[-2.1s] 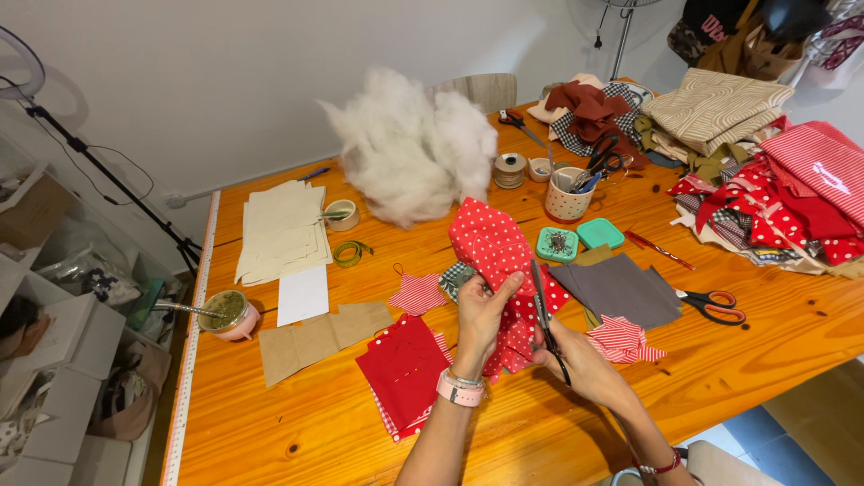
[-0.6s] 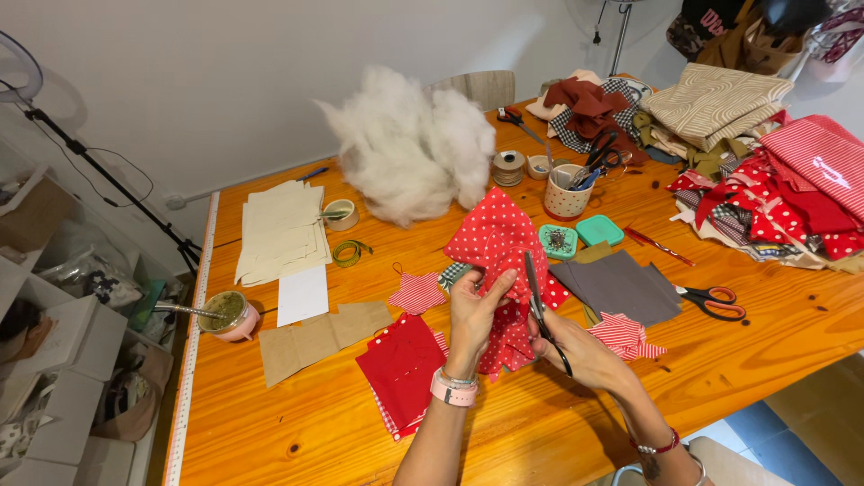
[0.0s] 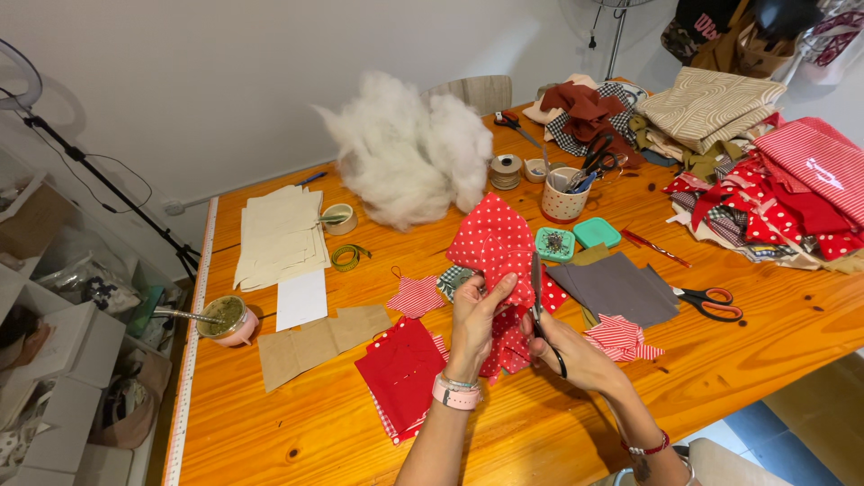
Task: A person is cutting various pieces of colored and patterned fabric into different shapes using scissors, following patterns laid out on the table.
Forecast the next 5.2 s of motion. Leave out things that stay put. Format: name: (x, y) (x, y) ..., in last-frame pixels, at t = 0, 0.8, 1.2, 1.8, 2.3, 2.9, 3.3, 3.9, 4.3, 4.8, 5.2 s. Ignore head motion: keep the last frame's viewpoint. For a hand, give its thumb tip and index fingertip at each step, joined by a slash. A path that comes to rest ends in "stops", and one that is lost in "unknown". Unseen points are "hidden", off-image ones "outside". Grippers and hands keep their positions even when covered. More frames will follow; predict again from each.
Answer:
black-handled scissors: (537, 315) (530, 304) (539, 298) (535, 302) (530, 308) (535, 296) (531, 307) (540, 306) (542, 324) stops
red fabric with small white dots: (495, 259) (500, 267) (506, 265) (501, 268) (494, 270) (495, 270) (493, 269) (502, 274) (501, 283) stops
left hand: (517, 272)/(509, 275) (512, 275)/(507, 288) (528, 278)/(517, 291) (514, 286)/(507, 276) (497, 272)/(498, 273) (514, 271)/(515, 289) (493, 271)/(492, 276) (509, 277)/(510, 293) (506, 277)/(495, 260) (502, 287)/(477, 263) (505, 291)/(481, 263)
right hand: (529, 344)/(525, 334) (513, 338)/(515, 333) (533, 330)/(520, 319) (526, 340)/(518, 323) (524, 334)/(511, 321) (528, 329)/(508, 300) (512, 340)/(516, 332) (536, 338)/(530, 325) (538, 362)/(537, 343) (540, 359)/(534, 338) (538, 366)/(536, 344)

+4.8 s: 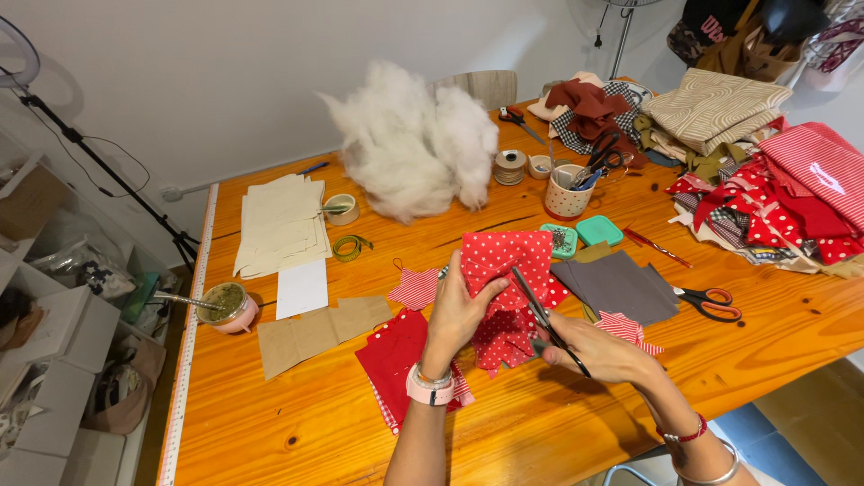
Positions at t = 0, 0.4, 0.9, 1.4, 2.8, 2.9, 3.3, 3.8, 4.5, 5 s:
black-handled scissors: (543, 321) (543, 322) (542, 319) (542, 317) (539, 317) (538, 315) (537, 313) (531, 303) (531, 300) (534, 292)
left hand: (506, 282)/(481, 257) (509, 286)/(485, 257) (515, 291)/(482, 252) (517, 294)/(482, 253) (521, 303)/(491, 263) (519, 301)/(489, 262) (512, 288)/(501, 285) (509, 274)/(505, 283) stops
right hand: (541, 355)/(535, 334) (539, 362)/(537, 340) (540, 351)/(524, 315) (542, 350)/(527, 325) (538, 350)/(533, 333) (537, 350)/(534, 333) (538, 356)/(534, 334) (537, 337)/(512, 332) (525, 341)/(510, 349) (516, 334)/(513, 339)

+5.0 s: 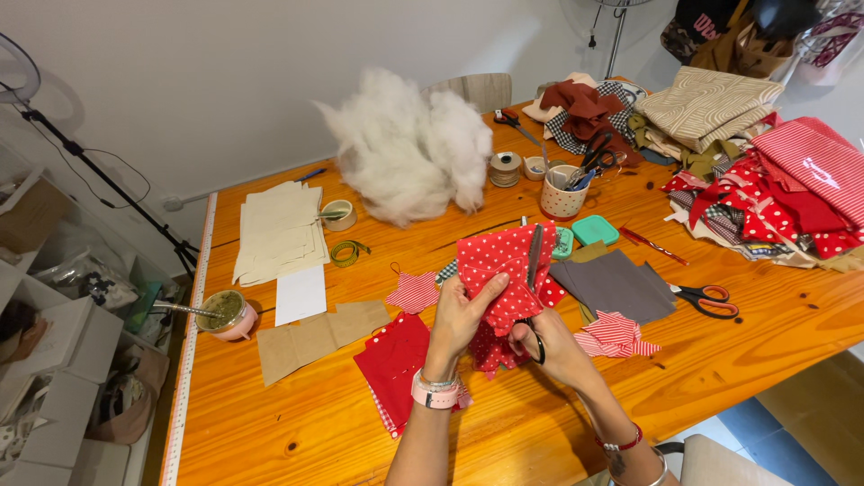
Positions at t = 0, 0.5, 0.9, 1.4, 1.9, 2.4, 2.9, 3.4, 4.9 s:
black-handled scissors: (529, 292) (535, 294) (535, 305) (537, 318) (532, 320) (534, 320) (531, 317) (532, 317) (522, 305)
red fabric with small white dots: (506, 279) (509, 286) (505, 282) (500, 292) (502, 296) (504, 301) (502, 301) stops
left hand: (505, 277)/(504, 283) (510, 287)/(507, 292) (476, 258)/(479, 262) (486, 273)/(469, 279) (482, 272)/(463, 273) (505, 294)/(469, 267) (502, 296)/(465, 270) (508, 288)/(481, 265) (499, 266)/(493, 266)
right hand: (512, 333)/(510, 338) (528, 339)/(511, 296) (529, 348)/(525, 328) (545, 356)/(532, 345) (528, 365)/(532, 346) (525, 351)/(529, 346) (525, 355)/(535, 344) (523, 350)/(527, 343) (524, 345)/(511, 348)

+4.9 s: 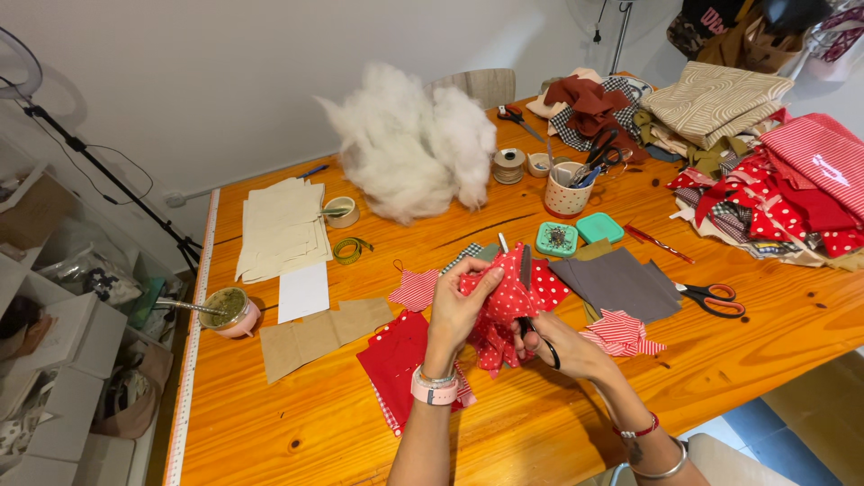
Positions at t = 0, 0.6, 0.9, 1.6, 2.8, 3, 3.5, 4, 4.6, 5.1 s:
black-handled scissors: (525, 304) (520, 300) (523, 296) (521, 296) (510, 320) (524, 310) (646, 313) (554, 317) (659, 306) (627, 300)
red fabric with small white dots: (501, 304) (499, 306) (502, 309) (502, 312) (488, 329) (495, 340) (495, 340) (508, 344) (618, 322) (646, 304)
small-dotted red fabric star cutout: hidden hidden hidden hidden (470, 286) (451, 283) (435, 295) (416, 292) stops
left hand: (503, 265)/(496, 265) (505, 264)/(504, 260) (510, 264)/(508, 265) (510, 264)/(506, 264) (473, 264)/(479, 259) (445, 258)/(451, 251) (435, 277)/(434, 277) (491, 320)/(479, 294) (520, 288)/(508, 274) (503, 276)/(498, 275)
right hand: (528, 344)/(514, 346) (513, 338)/(506, 342) (524, 338)/(501, 318) (504, 336)/(503, 333) (491, 352)/(510, 327) (508, 339)/(523, 334) (606, 332)/(620, 329) (532, 351)/(540, 333) (627, 334)/(651, 331) (585, 327)/(615, 329)

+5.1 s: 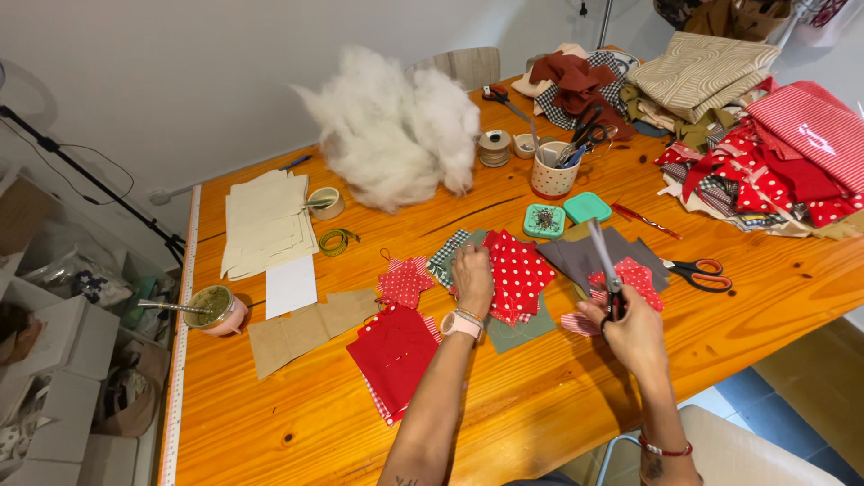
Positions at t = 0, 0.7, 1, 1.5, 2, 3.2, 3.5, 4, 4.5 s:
black-handled scissors: (612, 281) (564, 224) (573, 216) (591, 229) (499, 227) (514, 311) (510, 311) (517, 303) (514, 302)
red fabric with large white dots: (514, 274) (490, 267) (486, 261) (467, 250) (505, 287) (448, 251) stops
left hand: (490, 260)/(485, 260) (487, 264)/(486, 250) (505, 269)/(495, 256) (441, 264)/(463, 237) (522, 289)/(520, 292) (459, 248)/(459, 275) (461, 248)/(445, 284) (473, 249)/(475, 266) (470, 249)/(473, 258)
right hand: (570, 309)/(600, 310) (521, 264)/(546, 250) (523, 247)/(555, 236) (539, 256)/(574, 245) (505, 261)/(506, 238) (505, 333)/(510, 339) (498, 339)/(509, 344) (509, 331)/(503, 329) (497, 337)/(506, 331)

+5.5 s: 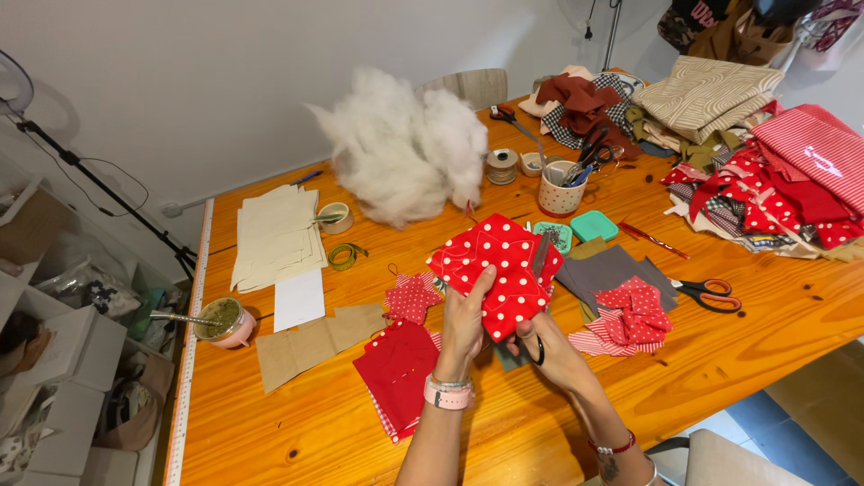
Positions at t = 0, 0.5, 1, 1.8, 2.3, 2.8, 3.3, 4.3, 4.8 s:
black-handled scissors: (535, 288) (538, 283) (544, 285) (542, 334) (538, 318) (539, 320) (538, 315) (524, 317) (523, 319)
red fabric with large white dots: (497, 270) (497, 269) (499, 275) (501, 282) (503, 290) (500, 290) (509, 296) (499, 294) (495, 296)
left hand: (494, 262)/(484, 253) (498, 265)/(491, 255) (498, 274)/(494, 261) (485, 265)/(475, 253) (489, 271)/(477, 254) (496, 276)/(476, 251) (508, 288)/(486, 256) (505, 273)/(494, 277) (492, 267)/(467, 277)
right hand: (523, 325)/(510, 345) (514, 317)/(507, 343) (528, 309)/(517, 296) (538, 359)/(537, 356) (531, 345)/(538, 345) (535, 364)/(543, 348) (534, 345)/(541, 341) (511, 358)/(523, 348) (512, 349)/(530, 351)

